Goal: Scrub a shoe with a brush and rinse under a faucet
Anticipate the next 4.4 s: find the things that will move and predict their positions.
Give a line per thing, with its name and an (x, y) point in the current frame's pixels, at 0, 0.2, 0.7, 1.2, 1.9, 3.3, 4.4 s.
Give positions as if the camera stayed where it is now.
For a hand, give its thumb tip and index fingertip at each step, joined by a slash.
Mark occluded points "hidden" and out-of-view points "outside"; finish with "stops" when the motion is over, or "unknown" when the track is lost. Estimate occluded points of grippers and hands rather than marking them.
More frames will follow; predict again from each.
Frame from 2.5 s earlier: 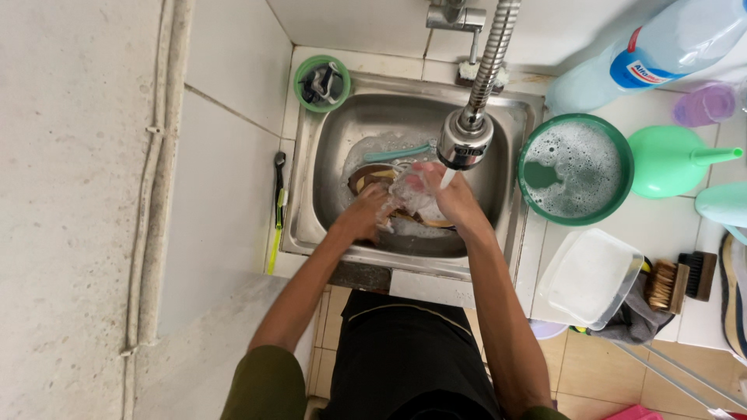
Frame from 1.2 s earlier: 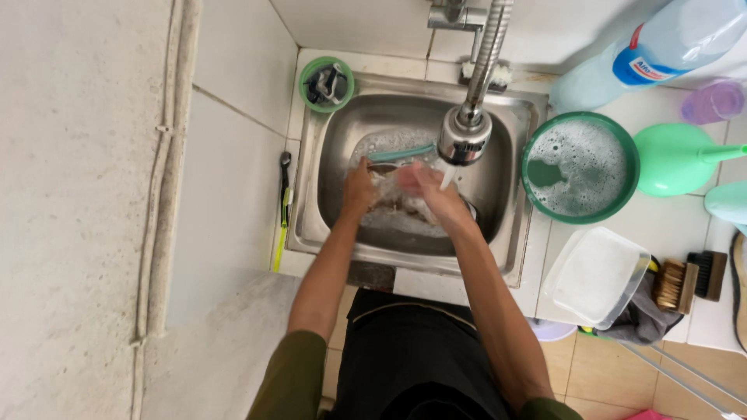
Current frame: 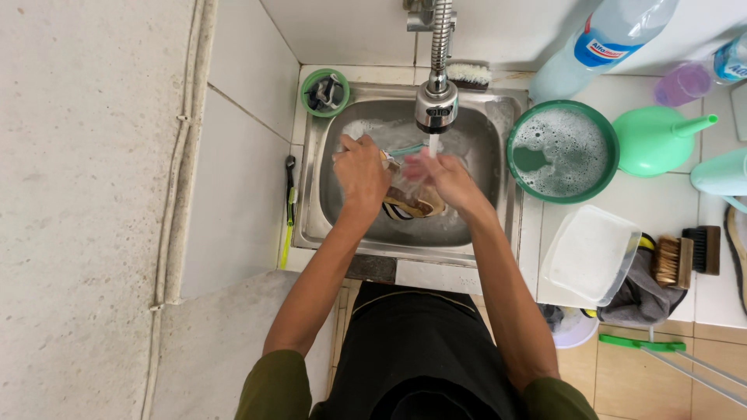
tan and navy sneaker: (404, 196) (403, 197) (406, 195) (401, 171) (424, 184) (425, 169) (410, 187)
left hand: (387, 178)/(359, 156) (390, 176)/(362, 155) (419, 164)/(387, 146) (380, 153)/(394, 162) (417, 213)/(391, 160) (424, 207)/(404, 158) (400, 175)/(383, 177)
right hand: (410, 154)/(404, 178) (411, 157)/(397, 185) (402, 168)/(402, 150) (412, 161)/(406, 149) (449, 159)/(425, 175) (412, 142)/(415, 144) (406, 157)/(408, 188)

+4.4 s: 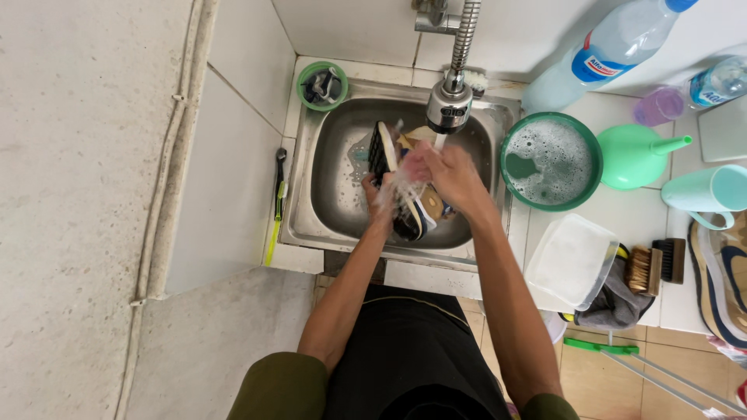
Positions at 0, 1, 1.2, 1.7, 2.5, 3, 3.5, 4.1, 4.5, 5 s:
tan and navy sneaker: (404, 187) (409, 154) (407, 154) (404, 188) (412, 185) (407, 195) (395, 198) stops
left hand: (396, 174)/(376, 175) (388, 162)/(404, 171) (394, 167)/(406, 175) (422, 198)/(408, 192) (408, 178)/(390, 168) (415, 191)/(415, 176) (421, 193)/(405, 192) (422, 180)/(412, 181) (414, 209)/(405, 202) (418, 180)/(432, 163)
right hand: (410, 154)/(408, 186) (393, 198)/(432, 131) (397, 204)/(424, 138) (447, 248)/(420, 185) (403, 166)/(396, 185) (391, 170)/(407, 181) (402, 160)/(403, 170) (399, 173)/(394, 179) (401, 166)/(397, 177) (408, 150)/(407, 159)

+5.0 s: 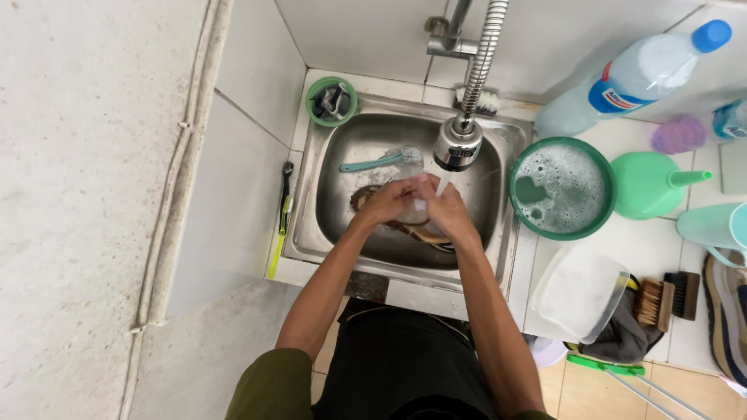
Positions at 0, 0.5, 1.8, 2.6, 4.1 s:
tan and navy sneaker: (399, 222) (403, 221) (398, 198) (416, 196) (424, 196)
left hand: (425, 199)/(440, 183) (371, 172)/(371, 161) (382, 184)/(377, 158) (416, 164)/(410, 171) (423, 209)/(415, 203)
right hand: (415, 174)/(415, 180) (404, 180)/(424, 192) (430, 170)/(405, 186) (425, 194)/(427, 175) (411, 185)/(402, 192)

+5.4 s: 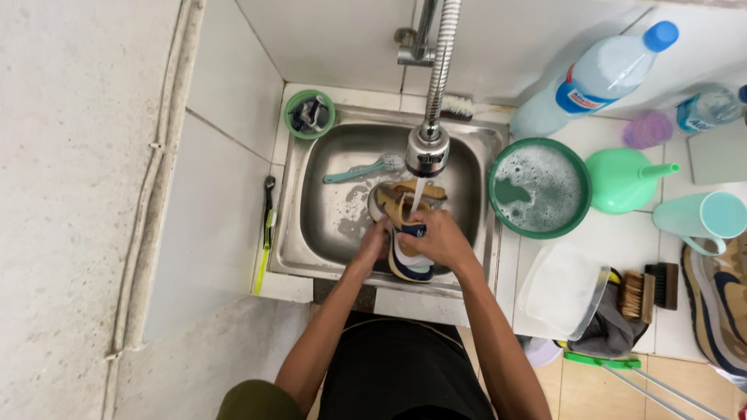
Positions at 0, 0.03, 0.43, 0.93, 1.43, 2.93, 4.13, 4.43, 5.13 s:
tan and navy sneaker: (402, 229) (402, 228) (394, 246) (398, 245) (396, 250) (371, 215) (341, 208) (345, 202) (344, 191)
chrome faucet handle: (444, 62) (444, 62) (444, 62) (444, 62) (444, 62) (444, 62) (444, 62) (444, 62) (454, 43)
left hand: (392, 215)/(393, 229) (385, 213)/(390, 229) (405, 240)/(388, 226) (417, 198)/(395, 175) (423, 235)/(422, 208) (366, 217)/(383, 201) (352, 220)/(301, 192) (350, 213)/(304, 179) (336, 194)/(313, 165)
right hand: (398, 237)/(407, 238) (396, 237)/(406, 238) (382, 198)/(384, 216) (393, 193)/(396, 215) (389, 190)/(384, 208) (391, 230)/(394, 231) (421, 204)/(407, 215) (400, 173)/(407, 191) (432, 61)/(456, 34)

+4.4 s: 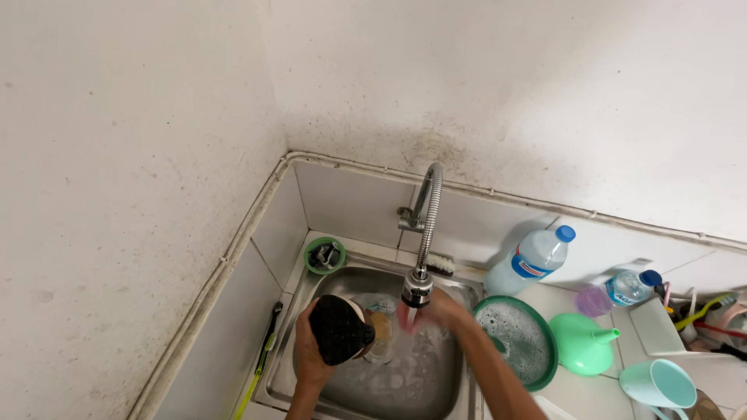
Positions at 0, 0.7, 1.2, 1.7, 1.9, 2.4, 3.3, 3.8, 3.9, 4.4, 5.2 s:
tan and navy sneaker: (348, 330) (348, 320) (358, 330) (381, 362) (381, 370) (390, 375) (391, 369) (391, 366) (393, 368) (426, 392) (408, 402)
dark scrub brush with white bristles: (439, 265) (439, 265) (439, 265) (439, 265) (439, 265) (445, 270) (443, 353) (444, 372) (449, 374) outside outside
left hand: (351, 340)/(318, 306) (342, 322)/(326, 295) (368, 345)/(334, 304) (375, 325)/(375, 346) (378, 328)/(383, 351) (388, 332)/(389, 358) (388, 366)/(387, 364) (408, 389)/(396, 400) (412, 386)/(400, 396) (437, 400)/(419, 419) (427, 409)/(416, 397)
right hand: (398, 310)/(402, 326) (426, 232)/(443, 218) (421, 326)/(420, 333) (411, 352)/(411, 346) (426, 312)/(433, 300) (431, 281)/(446, 271) (431, 360)/(450, 358) (436, 368)/(450, 373) (447, 369)/(457, 373) outside outside

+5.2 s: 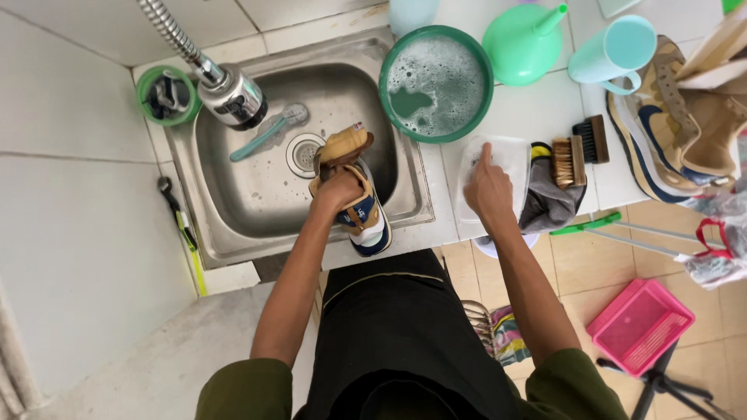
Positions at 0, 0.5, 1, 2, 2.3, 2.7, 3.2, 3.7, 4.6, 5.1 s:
tan and navy sneaker: (353, 201) (349, 204) (348, 197) (331, 226) (342, 225) (345, 236) (356, 235) (355, 236) (352, 232) (361, 238)
dark scrub brush with white bristles: (479, 173) (490, 156) (327, 238) (335, 261) (336, 263) (359, 228) (386, 197) (384, 181) (359, 235) (388, 176)
left hand: (370, 200)/(361, 191) (365, 209)/(363, 210) (374, 214)/(366, 213) (330, 252)/(341, 182) (336, 249)/(347, 189) (347, 266)/(358, 206) (364, 264)/(378, 205) (364, 270)/(375, 206) (354, 241)/(368, 205) (370, 269)/(381, 204)
right hand: (479, 191)/(488, 155) (480, 157)/(496, 153) (328, 260)/(312, 244) (347, 282)/(330, 271) (360, 253)/(342, 240) (348, 248)/(339, 225) (386, 218)/(380, 187) (386, 199)/(375, 174) (366, 272)/(339, 248) (377, 198)/(373, 165)

